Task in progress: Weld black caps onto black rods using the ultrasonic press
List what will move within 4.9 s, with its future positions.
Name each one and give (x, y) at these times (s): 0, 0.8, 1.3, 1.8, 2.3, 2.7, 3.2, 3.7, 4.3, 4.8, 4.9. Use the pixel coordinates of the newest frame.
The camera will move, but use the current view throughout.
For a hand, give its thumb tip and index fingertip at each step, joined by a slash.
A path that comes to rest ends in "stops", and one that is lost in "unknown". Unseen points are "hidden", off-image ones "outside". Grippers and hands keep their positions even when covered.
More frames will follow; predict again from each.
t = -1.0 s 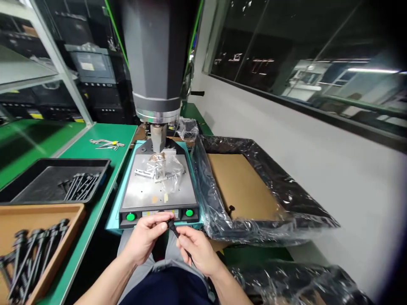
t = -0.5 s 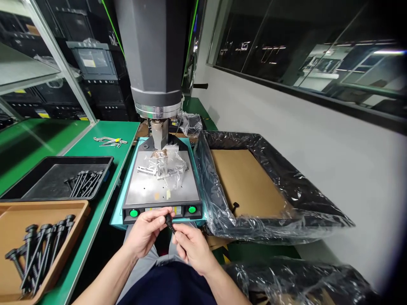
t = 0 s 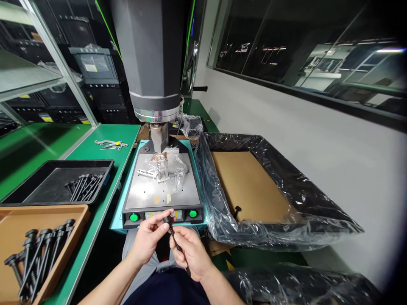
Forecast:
black plastic rod: (177, 244) (160, 224) (157, 176) (157, 170) stops
clear plastic film: (170, 171) (170, 171) (169, 165) (168, 161) (170, 161) (170, 162) (172, 166) stops
left hand: (169, 225)/(170, 212) (144, 172)/(150, 175) (146, 163)/(144, 162) (147, 161)/(144, 161) (147, 162)/(145, 161) (149, 165)/(146, 164) (152, 170)/(150, 170) (152, 170)/(151, 172) (139, 206)/(139, 199) (131, 217)/(130, 204) (131, 217)/(130, 204)
right hand: (174, 231)/(171, 236) (149, 201)/(150, 202) (159, 170)/(160, 164) (158, 159)/(159, 154) (158, 158)/(159, 154) (159, 161)/(163, 152) (168, 173)/(173, 163) (168, 184)/(167, 176) (181, 207)/(182, 195) (197, 216)/(199, 202) (197, 215)/(199, 202)

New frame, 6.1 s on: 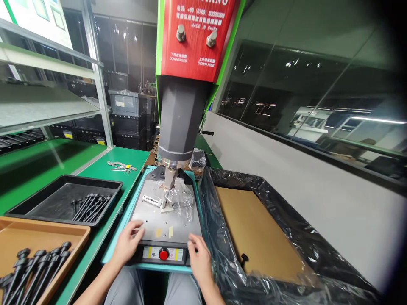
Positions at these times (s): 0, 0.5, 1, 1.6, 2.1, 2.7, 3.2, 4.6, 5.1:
black plastic rod: (166, 198) (166, 198) (166, 198) (167, 217) (167, 231) (143, 235) outside hidden hidden
left hand: (145, 230)/(144, 225) (157, 197)/(160, 195) (156, 193)/(159, 190) (156, 193)/(158, 190) (156, 219)/(155, 216) (138, 257)/(139, 254) outside outside outside
right hand: (190, 242)/(188, 234) (170, 207)/(167, 201) (168, 189)/(169, 183) (166, 212)/(167, 208) (163, 226)/(167, 219) (151, 216)/(154, 216) (153, 236)/(154, 230) unknown

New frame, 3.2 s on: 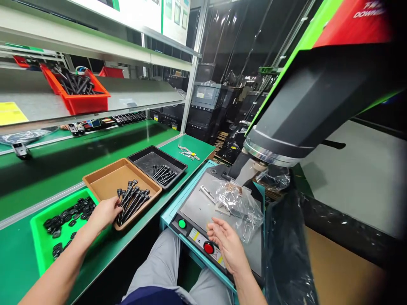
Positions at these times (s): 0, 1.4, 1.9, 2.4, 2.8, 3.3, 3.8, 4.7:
black plastic rod: hidden hidden hidden (270, 276) (208, 246) (209, 247) (209, 246) (216, 244)
black round cap: hidden hidden hidden (178, 212) (206, 235) (209, 236) (210, 235) (218, 234)
left hand: (121, 207)/(120, 209) (89, 235)/(90, 223) (87, 220)/(88, 220) (180, 217)/(181, 209) (203, 238)/(211, 235) (207, 233)/(212, 228) (208, 234)/(210, 231) (216, 245)/(219, 230)

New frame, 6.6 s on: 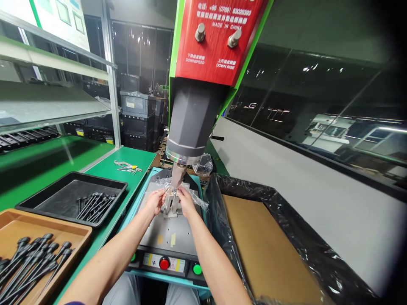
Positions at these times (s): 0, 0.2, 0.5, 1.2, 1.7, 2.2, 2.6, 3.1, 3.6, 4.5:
black plastic rod: (171, 202) (171, 202) (171, 202) (171, 202) (171, 202) (171, 202) (171, 202) (171, 202) (172, 201) (166, 246)
left hand: (166, 190)/(162, 190) (165, 193)/(162, 192) (163, 195)/(160, 195) (136, 249)/(132, 261) (137, 253)/(130, 267) (144, 267)/(140, 280) (139, 274)/(135, 288) (138, 276)/(134, 290) (136, 281)/(131, 296) (156, 248)/(161, 231)
right hand: (177, 190)/(175, 187) (182, 195)/(184, 189) (184, 205)/(186, 199) (195, 263)/(194, 267) (195, 270)/(191, 273) (173, 254)/(170, 255) (167, 224)/(165, 221) (171, 211)/(171, 204) (176, 196)/(178, 189) (161, 246)/(164, 236)

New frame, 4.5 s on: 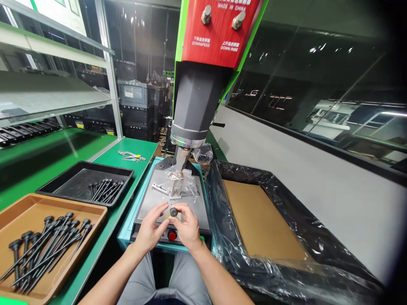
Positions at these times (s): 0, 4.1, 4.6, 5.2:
left hand: (167, 219)/(170, 207) outside outside (128, 247)/(126, 237)

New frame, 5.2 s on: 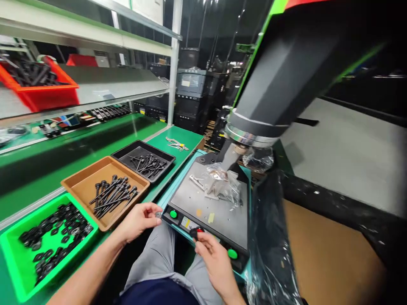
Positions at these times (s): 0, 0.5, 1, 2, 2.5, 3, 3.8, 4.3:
black plastic rod: (198, 240) (195, 237) (197, 238) hidden hidden (216, 221) (220, 184) (216, 183)
black round cap: (158, 215) (190, 226) (194, 227) hidden hidden (215, 206) (226, 177) (221, 172)
clear plastic film: (223, 186) (223, 186) (223, 186) (223, 186) (223, 186) (223, 186) (226, 179) (213, 168)
left hand: (161, 221)/(161, 212) (191, 231)/(195, 221) (193, 230)/(196, 221) unknown

